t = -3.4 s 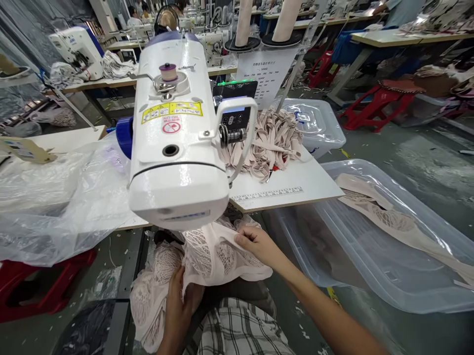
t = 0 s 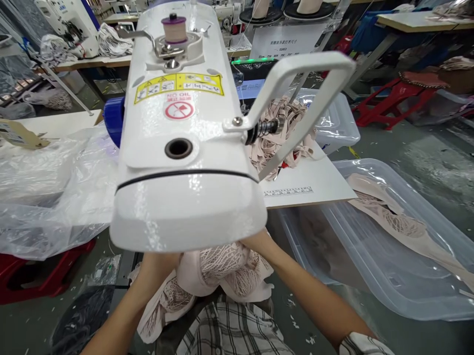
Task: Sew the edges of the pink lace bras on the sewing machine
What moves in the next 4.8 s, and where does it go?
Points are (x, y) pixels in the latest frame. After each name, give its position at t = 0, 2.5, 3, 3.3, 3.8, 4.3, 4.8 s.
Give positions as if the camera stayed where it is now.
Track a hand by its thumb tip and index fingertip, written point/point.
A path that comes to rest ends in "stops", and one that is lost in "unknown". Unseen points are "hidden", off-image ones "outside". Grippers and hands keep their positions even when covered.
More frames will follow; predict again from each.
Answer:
pink lace bra: (216, 266) (198, 260) (206, 256) (215, 251) (231, 333) (203, 268) (205, 266)

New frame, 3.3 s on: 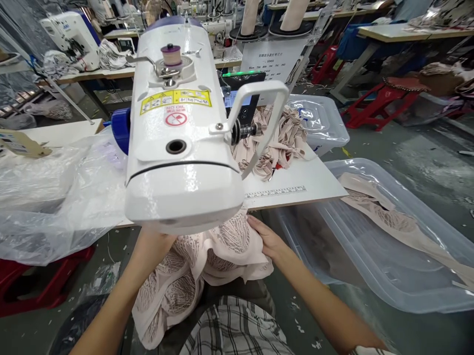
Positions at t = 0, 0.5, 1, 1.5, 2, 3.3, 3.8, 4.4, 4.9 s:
pink lace bra: (215, 247) (220, 308) (196, 250) (201, 252) (214, 258) (236, 255) stops
pink lace bra: (167, 301) (167, 301) (167, 301) (167, 301) (167, 301) (155, 301) (243, 324) (212, 264) (206, 260)
left hand: (179, 222)/(175, 230) (227, 293)/(217, 276) (190, 227)/(187, 230) (178, 234)/(178, 232) (193, 285)/(186, 264) (151, 315)/(139, 339) (215, 284)/(206, 298) (192, 233)/(184, 252) (187, 228)/(180, 239)
right hand: (247, 219)/(242, 218) (214, 285)/(213, 294) (206, 226)/(227, 234) (216, 230)/(229, 237) (235, 237)/(243, 246) (170, 344)/(172, 311) outside/(292, 353) (212, 231)/(230, 242) (214, 226)/(214, 223)

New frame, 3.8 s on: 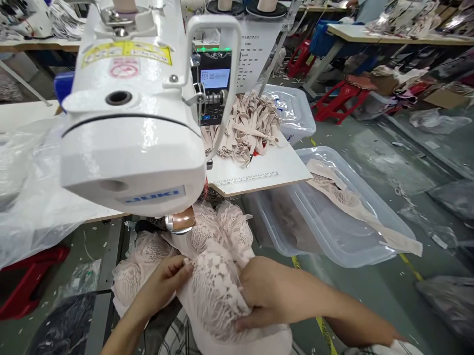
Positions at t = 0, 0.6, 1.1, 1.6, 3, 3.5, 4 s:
pink lace bra: (218, 296) (186, 242) (180, 240) (190, 240) (169, 242) (168, 244) (183, 238)
left hand: (195, 266)/(187, 280) (170, 219)/(162, 239) (165, 216)/(158, 227) (160, 219)/(151, 235) (153, 218)/(147, 217) unknown
right hand: (236, 333)/(261, 313) (191, 216)/(209, 225) (192, 212)/(194, 209) (218, 243)/(218, 251) (191, 211)/(207, 215) (193, 212)/(194, 205) (214, 223)/(205, 218)

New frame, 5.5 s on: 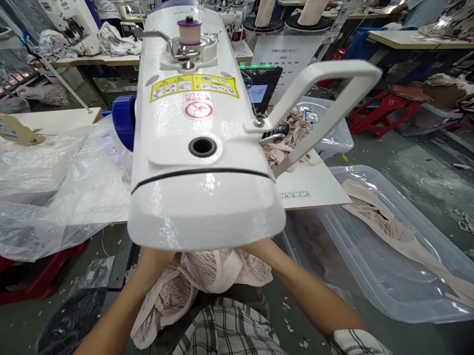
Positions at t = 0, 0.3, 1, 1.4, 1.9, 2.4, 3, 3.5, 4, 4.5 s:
pink lace bra: (207, 270) (212, 267) (219, 263) (221, 272) (255, 273) stops
pink lace bra: (164, 306) (164, 306) (164, 306) (164, 306) (158, 296) (203, 348) (229, 303) (220, 267) (222, 269) (236, 282)
left hand: (183, 221)/(181, 231) (174, 228)/(174, 238) (202, 278)/(196, 256) (168, 284)/(180, 263) (134, 289)/(130, 306) (174, 280)/(174, 280) (215, 258)/(198, 274) (189, 232)/(180, 240) (182, 232)/(174, 246) (177, 238)/(177, 233)
right hand: (209, 228)/(230, 234) (217, 231)/(226, 237) (237, 242)/(246, 252) (277, 244)/(283, 256) (229, 257)/(227, 246) outside/(223, 333) (225, 254)/(235, 263) (213, 227)/(220, 232) (234, 284)/(223, 276) (260, 263)/(264, 278)

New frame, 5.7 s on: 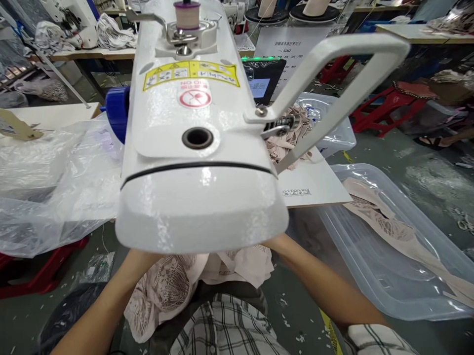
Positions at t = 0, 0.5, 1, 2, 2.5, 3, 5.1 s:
pink lace bra: (189, 266) (211, 253) (218, 246) (206, 270) (207, 271) (213, 260) (247, 247)
pink lace bra: (157, 300) (157, 300) (157, 300) (157, 300) (157, 300) (157, 300) (258, 349)
left hand: (164, 218)/(166, 229) (162, 222)/(167, 235) (180, 223)/(174, 231) (190, 230)/(188, 227) unknown
right hand: (212, 227)/(221, 229) (232, 224)/(217, 215) (242, 228)/(234, 221) (209, 228)/(221, 239) (214, 227)/(228, 235) (237, 233)/(247, 245) unknown

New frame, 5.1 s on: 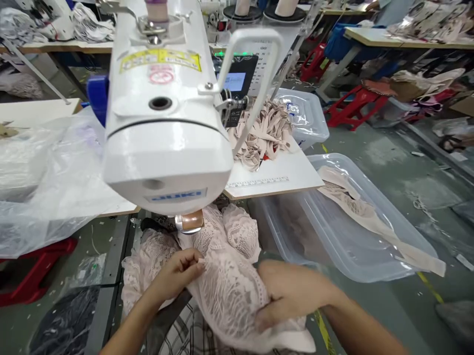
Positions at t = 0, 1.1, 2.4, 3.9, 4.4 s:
pink lace bra: (233, 296) (199, 254) (214, 240) (185, 242) (188, 236)
left hand: (205, 264)/(200, 273) (171, 220)/(166, 227) (166, 225)/(166, 227) (156, 210)/(151, 225) (162, 202)/(155, 218)

